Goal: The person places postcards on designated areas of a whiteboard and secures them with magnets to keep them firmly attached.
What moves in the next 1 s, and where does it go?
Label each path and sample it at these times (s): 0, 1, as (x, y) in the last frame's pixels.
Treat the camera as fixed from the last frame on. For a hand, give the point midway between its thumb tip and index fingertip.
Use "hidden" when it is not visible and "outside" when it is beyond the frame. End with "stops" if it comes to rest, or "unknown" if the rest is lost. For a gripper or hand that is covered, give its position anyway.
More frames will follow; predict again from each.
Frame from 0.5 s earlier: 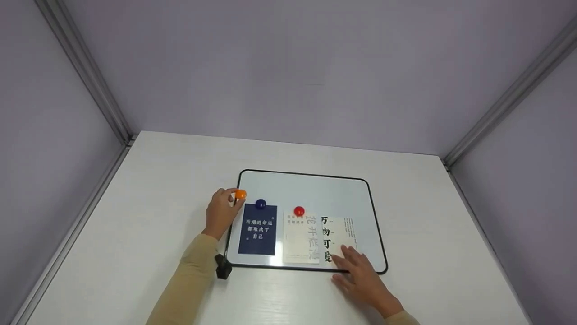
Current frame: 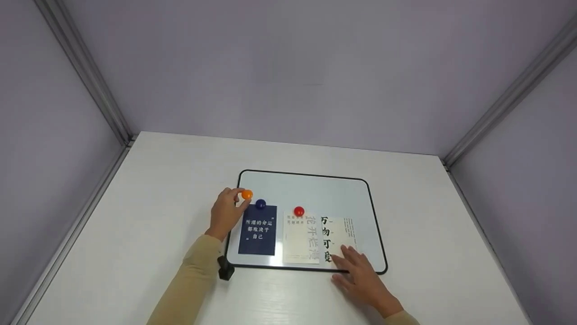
orange round magnet: (247, 194) (270, 199)
left hand: (250, 195) (271, 199)

